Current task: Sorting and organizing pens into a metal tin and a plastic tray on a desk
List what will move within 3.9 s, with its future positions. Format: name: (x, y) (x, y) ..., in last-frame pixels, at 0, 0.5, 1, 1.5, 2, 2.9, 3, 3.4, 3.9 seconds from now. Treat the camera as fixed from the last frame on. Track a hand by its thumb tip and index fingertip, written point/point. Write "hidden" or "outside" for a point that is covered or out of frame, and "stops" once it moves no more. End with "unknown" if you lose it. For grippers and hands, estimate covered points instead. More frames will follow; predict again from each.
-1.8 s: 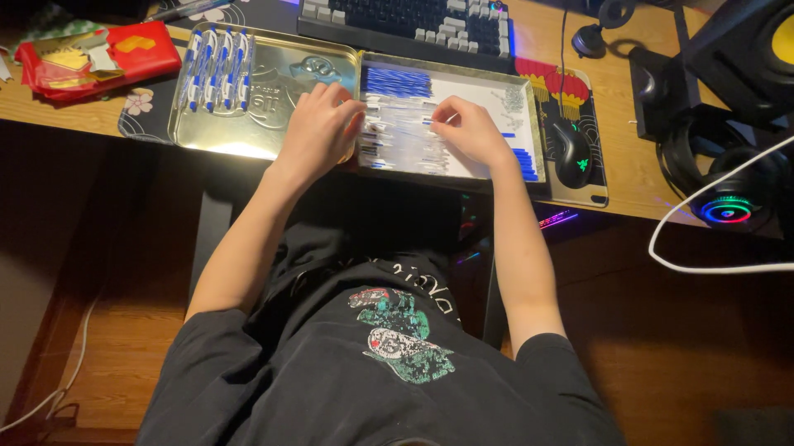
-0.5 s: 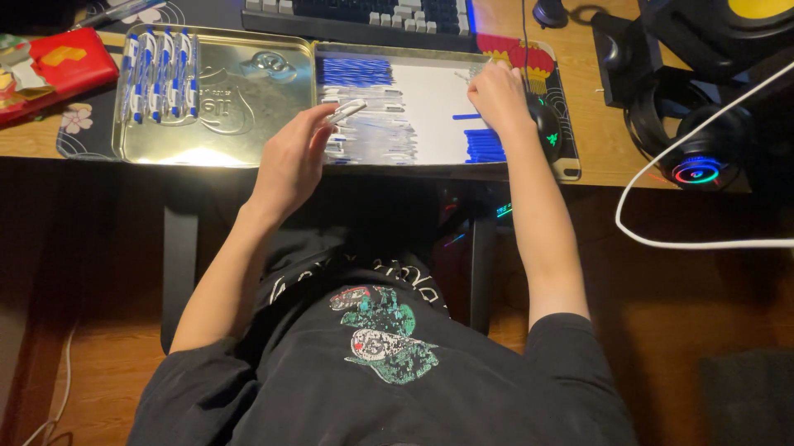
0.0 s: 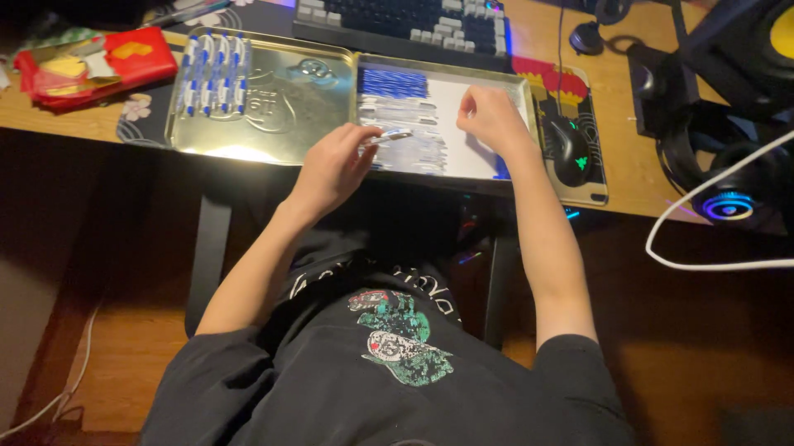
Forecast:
clear pen barrel with white clip: (388, 136) (388, 139) (390, 134) (359, 108) (352, 103) (357, 121) (357, 120) (364, 139) (367, 142)
thin blue ink refill: hidden hidden hidden hidden hidden (363, 93) (357, 98) (420, 103) (425, 115)
small metal pen spring: (460, 113) (409, 135) hidden hidden hidden hidden hidden hidden hidden
left hand: (374, 151)/(383, 135) (379, 151)/(388, 138) (375, 147)/(384, 136) (351, 128)/(352, 110) (339, 124)/(342, 109) (353, 135)/(363, 102) (353, 133)/(364, 103) (374, 144)/(376, 127) (377, 147)/(382, 134)
right hand: (459, 117)/(466, 115) (413, 145)/(412, 138) (415, 130)/(412, 126) (426, 82)/(419, 90) (422, 81)/(428, 86) (390, 131)/(379, 108) (391, 136)/(379, 117) (393, 126)/(390, 117) (398, 128)/(392, 124)

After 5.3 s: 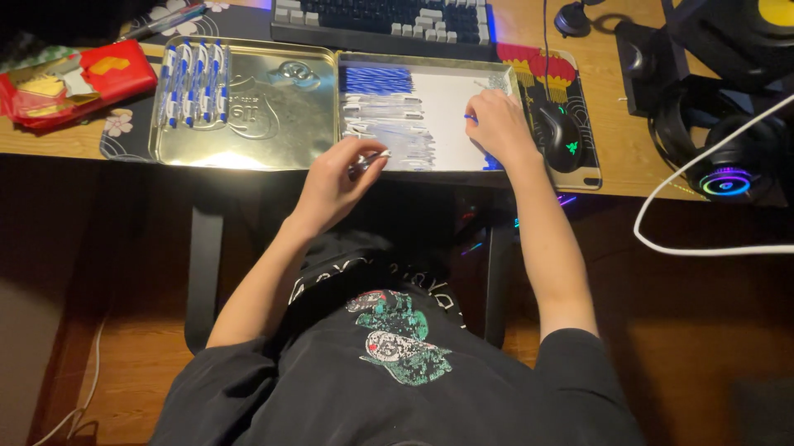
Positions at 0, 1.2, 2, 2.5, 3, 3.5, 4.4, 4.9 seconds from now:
clear pen barrel with white clip: (368, 160) (383, 181) (384, 184) (386, 184) (404, 183) (407, 190) (422, 195) (428, 202)
short blue pen plunger: (471, 116) (414, 172) (408, 179) (405, 177) (431, 182) (430, 191) (448, 196) (453, 204)
left hand: (385, 164)/(386, 148) (401, 183)/(402, 172) (401, 184)/(403, 174) (401, 192)/(400, 170) (395, 189)/(398, 181) (402, 190)/(402, 187) (414, 199)/(418, 193) (421, 206)/(424, 199)
right hand: (468, 121)/(471, 118) (424, 168)/(425, 161) (419, 173)/(417, 167) (407, 177)/(408, 168) (452, 173)/(454, 130) (421, 215)/(448, 126) outside outside

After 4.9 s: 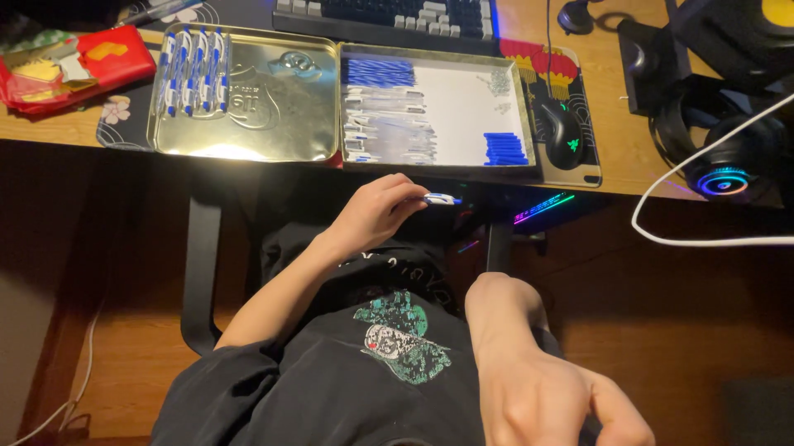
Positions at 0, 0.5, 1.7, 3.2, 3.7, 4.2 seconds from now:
clear pen barrel with white clip: (431, 198) (432, 200) (363, 142) (226, 47) (222, 58) (218, 72)
short blue pen plunger: (457, 201) (457, 203) (392, 137) hidden hidden hidden
left hand: (423, 202)/(426, 196) (423, 203)/(428, 197) (360, 152)/(365, 144) (222, 71)/(225, 71) (267, 74)/(269, 59) (340, 110)/(342, 104)

